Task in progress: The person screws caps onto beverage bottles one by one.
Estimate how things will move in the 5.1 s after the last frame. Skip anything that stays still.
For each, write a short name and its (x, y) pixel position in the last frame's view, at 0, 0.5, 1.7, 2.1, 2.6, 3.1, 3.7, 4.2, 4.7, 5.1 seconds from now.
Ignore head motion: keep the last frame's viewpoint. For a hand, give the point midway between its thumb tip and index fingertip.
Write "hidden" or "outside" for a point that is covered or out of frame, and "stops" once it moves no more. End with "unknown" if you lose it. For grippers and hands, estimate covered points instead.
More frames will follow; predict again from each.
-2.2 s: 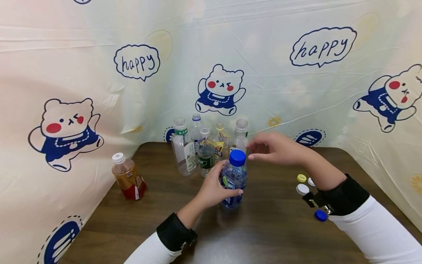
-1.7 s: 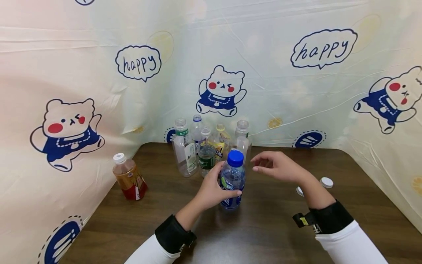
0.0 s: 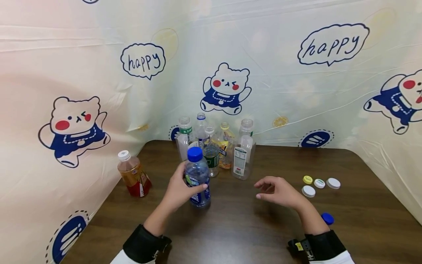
blue-capped bottle with blue label: (198, 179) (164, 154) (152, 149) stops
clear square bottle with green neck band: (185, 142) (185, 142) (185, 142) (185, 142) (185, 142) (188, 148) (187, 150) (185, 154) (191, 163) (204, 172)
left hand: (197, 173) (161, 151) (147, 144) (148, 142) (177, 142) (183, 144) (182, 146) (180, 150) (184, 158) (198, 167)

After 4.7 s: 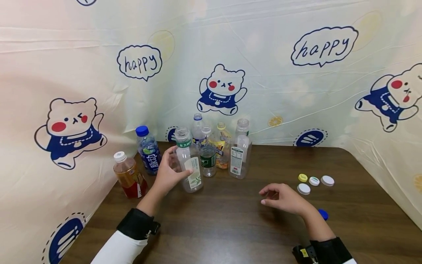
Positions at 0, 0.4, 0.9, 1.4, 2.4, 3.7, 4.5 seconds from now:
clear square bottle with green neck band: (189, 161) (202, 170) (220, 176) (232, 178) (241, 182) stops
white bottle cap: (303, 189) (303, 189) (303, 189) (303, 189) (303, 189) (302, 189) (295, 187)
left hand: (182, 158) (196, 166) (214, 173) (227, 174) (234, 179) stops
right hand: (261, 199) (262, 200) (264, 202) (262, 200) (273, 197) (297, 190) (290, 188)

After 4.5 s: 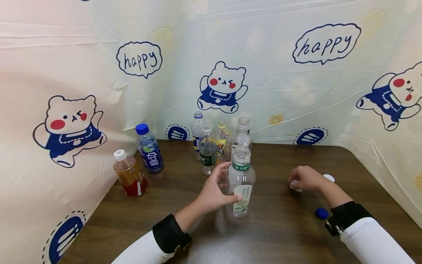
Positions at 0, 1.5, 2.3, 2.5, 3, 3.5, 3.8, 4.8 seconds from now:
white bottle cap: (296, 186) (266, 152) (248, 149) (248, 151) stops
right hand: (290, 187) (259, 157) (239, 153) (239, 156) (238, 155) (239, 154) (241, 156) (240, 157)

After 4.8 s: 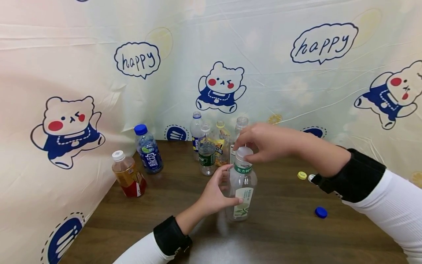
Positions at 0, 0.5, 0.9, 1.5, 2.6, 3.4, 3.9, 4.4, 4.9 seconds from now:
clear square bottle with green neck band: (243, 186) (243, 187) (243, 187) (244, 186) (238, 183) (237, 182) (230, 184) (208, 179) (186, 170)
white bottle cap: (244, 153) (245, 154) (244, 154) (246, 154) (238, 151) (237, 151) (228, 152) (203, 148) (178, 141)
left hand: (237, 182) (238, 182) (237, 182) (238, 181) (232, 179) (231, 178) (224, 180) (202, 176) (180, 167)
right hand: (239, 157) (237, 157) (239, 159) (239, 157) (251, 153) (258, 173) (260, 182) (260, 185) unknown

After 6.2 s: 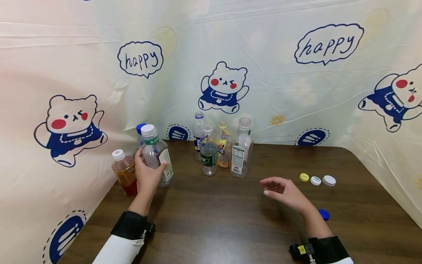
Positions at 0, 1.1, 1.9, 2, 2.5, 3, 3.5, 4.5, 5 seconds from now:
clear bottle with blue and yellow label: (199, 134) (199, 134) (199, 134) (199, 134) (199, 134) (199, 134) (199, 134) (188, 138) (188, 148)
left hand: (149, 155) (150, 163) (188, 166) (188, 162) (190, 139) (196, 134) (199, 135) (187, 136) (187, 146)

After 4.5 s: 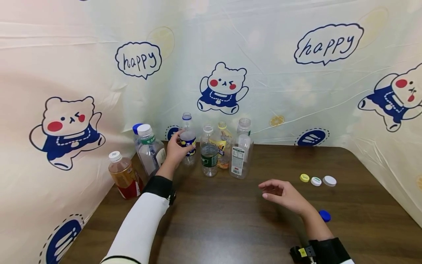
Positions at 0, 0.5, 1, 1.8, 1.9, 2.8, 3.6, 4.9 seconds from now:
clear bottle with blue and yellow label: (188, 139) (188, 150) (194, 165) (226, 179) (228, 181) (246, 189) stops
left hand: (187, 137) (187, 148) (193, 163) (226, 177) (229, 179) (246, 187) (246, 188) (244, 189)

